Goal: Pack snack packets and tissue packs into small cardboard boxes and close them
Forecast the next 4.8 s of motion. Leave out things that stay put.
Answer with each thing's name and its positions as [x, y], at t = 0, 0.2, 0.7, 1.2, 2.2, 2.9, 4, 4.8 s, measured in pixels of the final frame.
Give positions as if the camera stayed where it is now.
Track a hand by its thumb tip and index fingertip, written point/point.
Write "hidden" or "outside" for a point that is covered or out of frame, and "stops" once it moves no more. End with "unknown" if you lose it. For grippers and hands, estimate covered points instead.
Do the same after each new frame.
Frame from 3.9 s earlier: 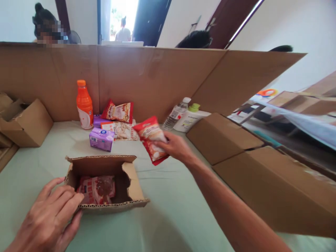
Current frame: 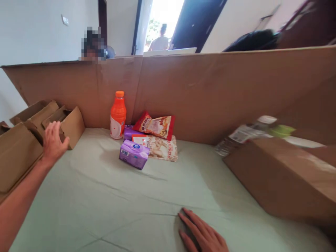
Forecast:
small plain cardboard box: [67, 126] [64, 128] [104, 194] [111, 196] [127, 200] [130, 203] [126, 194] [196, 232]
purple tissue pack: [134, 154] [134, 154] [134, 154] [147, 155] [123, 199] [116, 205] hidden hidden
left hand: [67, 138]/[60, 125] [65, 124]/[62, 121] [65, 217]/[76, 218] unknown
right hand: [182, 231]/[174, 214] [181, 228]/[175, 211] [176, 181]/[175, 167] [148, 158]/[152, 145] [135, 204]/[126, 193] [129, 210]/[121, 192] [150, 229]/[141, 188] outside/[239, 240]

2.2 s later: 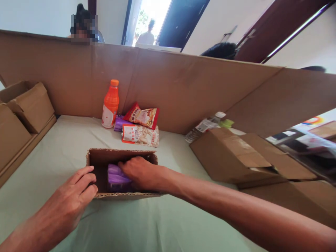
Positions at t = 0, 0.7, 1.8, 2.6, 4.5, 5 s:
small plain cardboard box: [123, 175] [125, 177] [121, 171] [170, 192] [286, 208] [286, 208]
small cardboard box: [12, 134] [12, 134] hidden hidden hidden [140, 165]
left hand: [82, 190]/[96, 196] [86, 189]/[96, 188] [94, 174]/[104, 157] unknown
right hand: [129, 178]/[121, 171] [126, 183]/[117, 170] [144, 193]/[135, 165] [210, 227]/[203, 192] [154, 221]/[145, 208] [174, 133]/[172, 133]

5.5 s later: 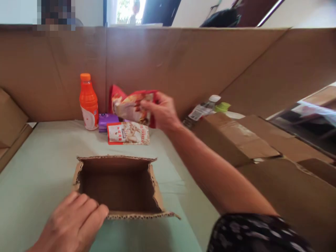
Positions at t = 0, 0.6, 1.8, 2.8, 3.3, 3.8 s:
small cardboard box: [117, 196] [117, 202] [115, 197] [111, 181] [193, 145] [200, 140]
red snack packet: [134, 107] [106, 191] [113, 201] hidden hidden hidden
right hand: [138, 101]/[140, 98] [111, 172]/[118, 177] [145, 186]/[129, 175] [151, 211]/[140, 175] [210, 169]/[241, 150] [189, 186]/[193, 168]

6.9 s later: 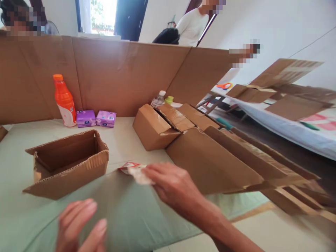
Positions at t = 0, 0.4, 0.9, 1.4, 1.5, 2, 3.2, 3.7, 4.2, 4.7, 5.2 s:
white and orange snack pouch: [136, 172] [133, 199] [135, 206] [134, 203] [133, 201] [144, 202] hidden [53, 162] [69, 171] [57, 169] [57, 169]
left hand: [95, 229]/[107, 220] [128, 239]/[135, 235] [124, 222]/[126, 216] [125, 220]/[128, 203] [126, 218]/[128, 204] [122, 209]/[107, 175] [63, 200]/[60, 179] [42, 192]/[47, 184] [43, 192]/[48, 190] [41, 195]/[44, 193] [44, 187]/[43, 178]
right hand: [152, 173]/[144, 177] [143, 237]/[139, 243] [147, 222]/[147, 223] [141, 234]/[134, 219] [140, 227]/[131, 214] [163, 208]/[153, 203] unknown

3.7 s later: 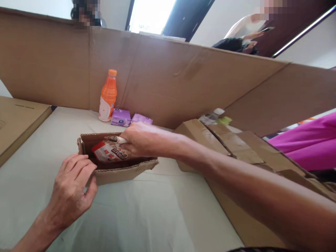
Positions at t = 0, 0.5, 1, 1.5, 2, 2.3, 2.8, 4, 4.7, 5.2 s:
small cardboard box with torn flap: [116, 160] [117, 157] [117, 157] [115, 157] [113, 160] [110, 158] [174, 186] [250, 201] stops
white and orange snack pouch: [110, 150] [110, 162] [118, 158] stops
left hand: [92, 174]/[99, 169] [90, 174]/[98, 174] [87, 176]/[91, 174] [91, 169]/[91, 160] [90, 165]/[98, 153] [87, 160]/[95, 151] [139, 180]/[149, 165] [155, 217]/[164, 205] [137, 179]/[143, 171] [138, 184]/[138, 172]
right hand: [125, 145]/[131, 151] [123, 152]/[124, 154] [157, 152]/[155, 137] [140, 175]/[138, 162] [131, 170]/[124, 148] [125, 173]/[116, 147] [194, 214]/[195, 182] [233, 249]/[234, 233] [200, 240]/[196, 224] [205, 240]/[200, 227]

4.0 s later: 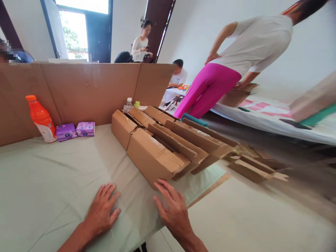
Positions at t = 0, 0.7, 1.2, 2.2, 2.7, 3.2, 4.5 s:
small cardboard box with torn flap: [155, 157] [155, 157] [155, 157] [153, 157] [153, 158] hidden [148, 156]
white and orange snack pouch: [30, 181] [30, 181] [30, 181] [30, 181] [158, 146] hidden [71, 138]
left hand: [116, 210]/[120, 194] [90, 186]/[92, 176] [94, 190]/[93, 179] [149, 160]/[154, 162] [150, 164]/[154, 168] [102, 163]/[107, 149] [60, 144]/[51, 137]
right hand: [157, 196]/[153, 185] [148, 205]/[142, 195] [148, 203]/[142, 194] [175, 155]/[166, 153] [167, 139]/[161, 140] unknown

